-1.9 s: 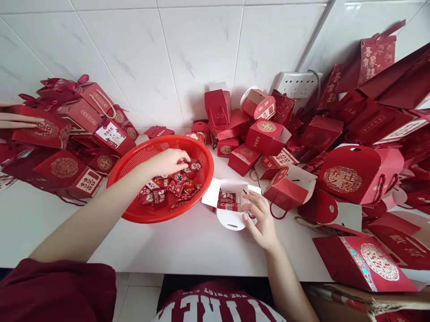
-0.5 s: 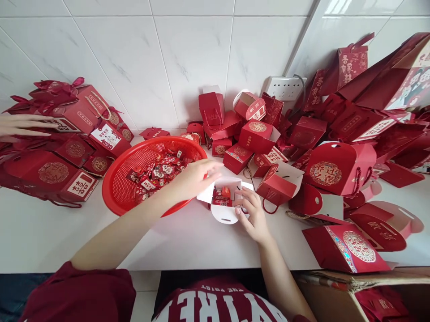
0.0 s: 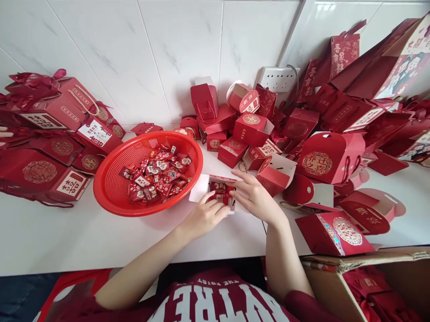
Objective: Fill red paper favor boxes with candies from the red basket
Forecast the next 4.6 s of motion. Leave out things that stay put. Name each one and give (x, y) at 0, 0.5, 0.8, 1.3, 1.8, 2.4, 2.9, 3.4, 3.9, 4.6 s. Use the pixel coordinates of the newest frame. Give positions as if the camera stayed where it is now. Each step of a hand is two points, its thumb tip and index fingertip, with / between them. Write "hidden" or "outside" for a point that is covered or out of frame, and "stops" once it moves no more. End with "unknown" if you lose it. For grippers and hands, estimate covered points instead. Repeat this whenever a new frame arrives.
red paper favor box with cord handle: (220, 193) (230, 174) (229, 165) (227, 164) (225, 167) (226, 171) (224, 174) (228, 178) (233, 192) (230, 194)
left hand: (224, 212)/(230, 211) (227, 198)/(227, 177) (228, 188)/(210, 166) (219, 191)/(217, 176) (216, 192)/(219, 180) (215, 190)/(219, 179) (220, 194)/(219, 187) (218, 197)/(221, 193) (225, 208)/(232, 191) (220, 196)/(231, 187)
right hand: (234, 191)/(226, 186) (246, 172)/(240, 167) (246, 174)/(244, 160) (244, 176)/(245, 158) (244, 179)/(244, 161) (239, 196)/(241, 164) (236, 178)/(239, 156) (245, 170)/(242, 167) (236, 174)/(234, 173) (232, 178)/(227, 174)

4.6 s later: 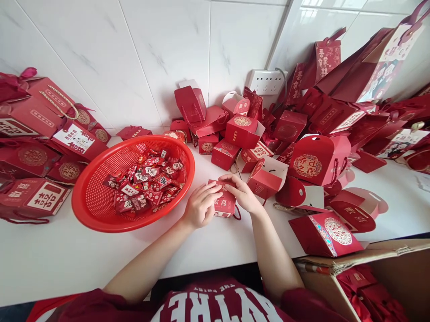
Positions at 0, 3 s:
red paper favor box with cord handle: (224, 201) outside
left hand: (214, 204)/(224, 194) (6, 192)/outside

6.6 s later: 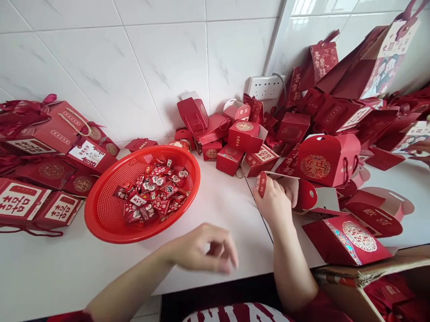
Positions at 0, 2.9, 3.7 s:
red paper favor box with cord handle: (277, 188) (214, 192) (223, 192)
left hand: (235, 259)/(231, 254) (219, 211)/(210, 182) unknown
right hand: (255, 186)/(261, 177) (220, 185)/(214, 185) (226, 205)/(219, 206)

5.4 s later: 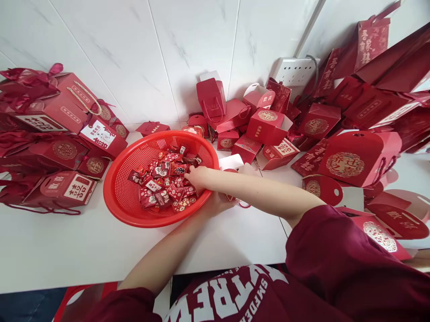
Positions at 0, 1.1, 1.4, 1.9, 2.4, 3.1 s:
red paper favor box with cord handle: (232, 174) (232, 175) (233, 175) (236, 177) (240, 180) (240, 180)
right hand: (199, 193)/(186, 177) (192, 183)/(192, 185) (192, 179)/(191, 184) (248, 171)/(249, 183) (257, 169)/(249, 165) (250, 168)/(244, 162)

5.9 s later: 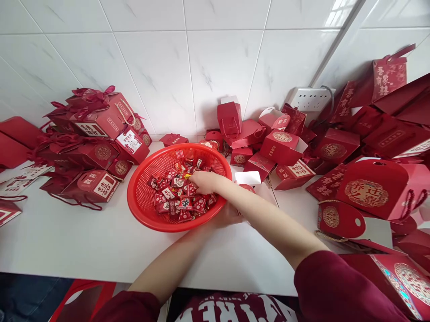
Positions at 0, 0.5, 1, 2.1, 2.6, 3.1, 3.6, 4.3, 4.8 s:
red paper favor box with cord handle: hidden (260, 194) (260, 194) (260, 194) (260, 194) (260, 194) (259, 186) (249, 179) (248, 186)
red candy packet with white dots: (191, 182) (262, 169) (269, 153) (278, 161) (275, 158) (272, 160) (272, 156) hidden hidden
right hand: (199, 190)/(196, 189) (265, 177)/(270, 158) (279, 164)/(284, 137) (292, 161)/(292, 172) (288, 159)/(289, 171) (288, 161)/(290, 170) (293, 152)/(293, 157) (260, 159)/(255, 160) (209, 172)/(206, 174)

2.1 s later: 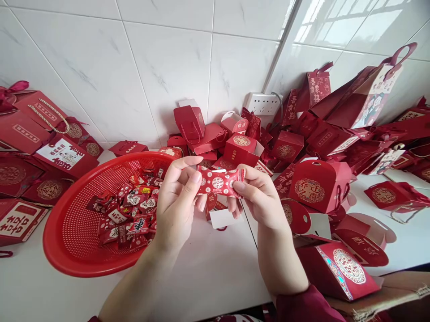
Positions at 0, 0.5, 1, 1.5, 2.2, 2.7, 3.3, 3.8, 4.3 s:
red paper favor box with cord handle: (220, 207) (220, 207) (220, 207) (221, 199) (210, 193) (211, 199) (212, 205) (211, 199) (219, 195)
red candy packet with white dots: (218, 182) (217, 178) (215, 181) (222, 171) hidden hidden hidden hidden hidden
small red and white wrapped candy: hidden hidden hidden hidden hidden hidden (155, 184) (207, 174) (229, 167)
left hand: (200, 172)/(202, 162) (199, 170)/(201, 161) (218, 178)/(215, 189) (210, 197)/(212, 180) (222, 206)/(225, 200) unknown
right hand: (233, 182)/(236, 192) (230, 179)/(234, 190) (230, 182)/(235, 189) (240, 167)/(242, 171) (214, 172)/(211, 174) (169, 188)/(167, 189) (163, 190)/(158, 191) (209, 177)/(204, 172) (234, 169)/(225, 161)

